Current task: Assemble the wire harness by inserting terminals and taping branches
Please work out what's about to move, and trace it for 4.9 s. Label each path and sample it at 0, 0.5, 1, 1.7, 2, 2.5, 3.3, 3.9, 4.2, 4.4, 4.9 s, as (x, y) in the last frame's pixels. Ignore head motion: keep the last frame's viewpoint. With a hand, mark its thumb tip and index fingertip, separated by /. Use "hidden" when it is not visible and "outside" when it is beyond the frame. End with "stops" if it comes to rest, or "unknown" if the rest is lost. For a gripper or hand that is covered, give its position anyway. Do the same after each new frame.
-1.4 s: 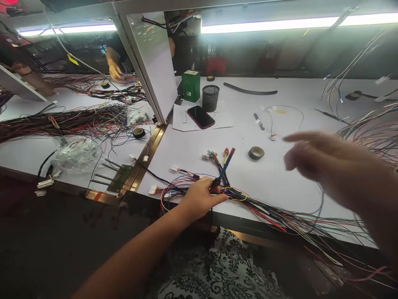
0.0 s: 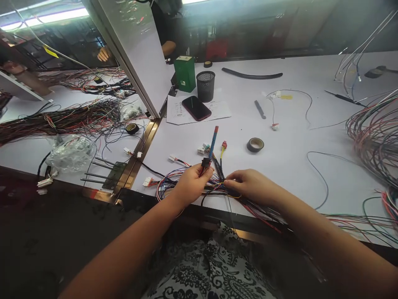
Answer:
blue stick tool with orange tip: (213, 142) (225, 152) (225, 154) (220, 151) (224, 152) (226, 154) (225, 149) (235, 159) (231, 155) (236, 165) (230, 160)
left hand: (215, 172)/(214, 175) (216, 186)/(217, 188) (217, 185)/(213, 188) (216, 184)/(213, 185) (217, 185)/(213, 187) (219, 188)/(214, 186) (216, 181)/(215, 184) (216, 183)/(214, 187) (214, 183)/(213, 185) (212, 181)/(209, 182) (211, 179)/(208, 179)
right hand: (225, 183)/(228, 188) (221, 178)/(226, 183) (223, 191)/(233, 195) (247, 187)/(245, 189) (247, 201)/(245, 206) (240, 198)/(237, 202) (235, 194)/(235, 197) (231, 194)/(235, 201) (226, 190)/(230, 198) stops

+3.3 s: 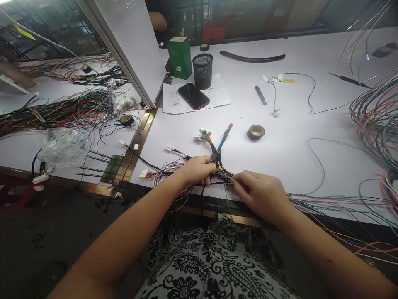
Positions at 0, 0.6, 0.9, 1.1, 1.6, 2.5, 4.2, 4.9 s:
multicolored wire harness with black connector: (220, 174) (221, 173) (219, 173) (219, 173) (217, 172) (215, 174) (207, 175) (203, 174)
blue stick tool with orange tip: (225, 137) (234, 147) (230, 143) (235, 154) (230, 148) (235, 152) (168, 97) (144, 85)
left hand: (216, 170)/(215, 173) (216, 172)/(214, 176) (213, 172)/(213, 174) (211, 170)/(209, 172) (210, 168)/(207, 169) (213, 169)/(212, 167) (166, 116)/(169, 124) (153, 111)/(158, 108)
right hand: (235, 181)/(235, 185) (231, 182)/(235, 188) (226, 179)/(231, 186) (226, 179)/(230, 185) (225, 179)/(229, 185) (224, 179)/(227, 186) (231, 185)/(228, 176) outside/(189, 36)

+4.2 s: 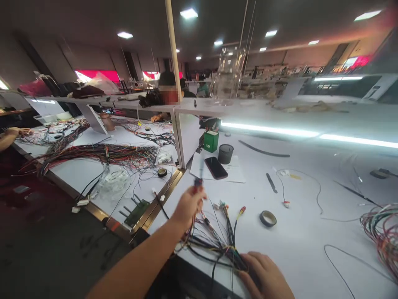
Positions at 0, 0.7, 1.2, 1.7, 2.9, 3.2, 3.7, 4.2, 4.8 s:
multicolored wire harness with black connector: (224, 251) (228, 252) (230, 252) (188, 250) (187, 225) (169, 221) (137, 227) (141, 238) (136, 245)
blue stick tool with orange tip: (201, 166) (190, 158) (236, 214) (166, 155) (255, 197) (288, 213) hidden hidden hidden
left hand: (205, 191)/(204, 196) (204, 195)/(204, 189) (226, 237)/(225, 246) (148, 179)/(160, 186) (126, 175)/(124, 167) (104, 200)/(106, 199) (88, 203)/(105, 208) (103, 207)/(120, 211) (105, 216)/(123, 215)
right hand: (245, 274)/(242, 260) (243, 177)/(233, 179) (356, 154)/(321, 142) unknown

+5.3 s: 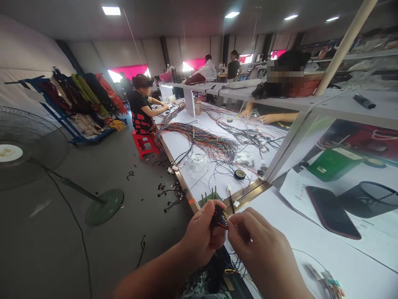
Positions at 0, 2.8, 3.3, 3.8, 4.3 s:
multicolored wire harness with black connector: (236, 257) (259, 277) (247, 257) (261, 272) outside
left hand: (210, 199)/(221, 210) (238, 173)/(232, 172) (208, 161)/(231, 172) (238, 195)/(246, 201) (241, 194)/(235, 192)
right hand: (234, 223)/(233, 233) (278, 264)/(266, 228) (236, 195)/(235, 215) (237, 198)/(237, 225) outside

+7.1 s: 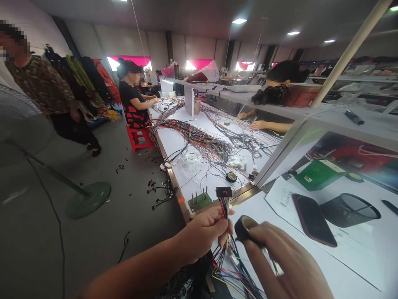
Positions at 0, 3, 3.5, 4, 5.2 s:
multicolored wire harness with black connector: (229, 257) (216, 256) (241, 270) outside (242, 262)
black tape roll: hidden hidden (181, 224) (201, 242) (237, 231)
left hand: (232, 220)/(233, 225) (200, 195)/(200, 196) (202, 199)/(198, 201) unknown

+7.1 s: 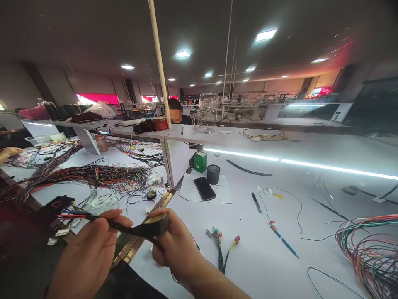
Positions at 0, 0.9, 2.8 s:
multicolored wire harness with black connector: (168, 253) (149, 237) (154, 241)
left hand: (109, 218)/(121, 218) (122, 211)/(134, 209) (139, 228)/(146, 233)
right hand: (150, 230)/(148, 222) (152, 218)/(154, 221) unknown

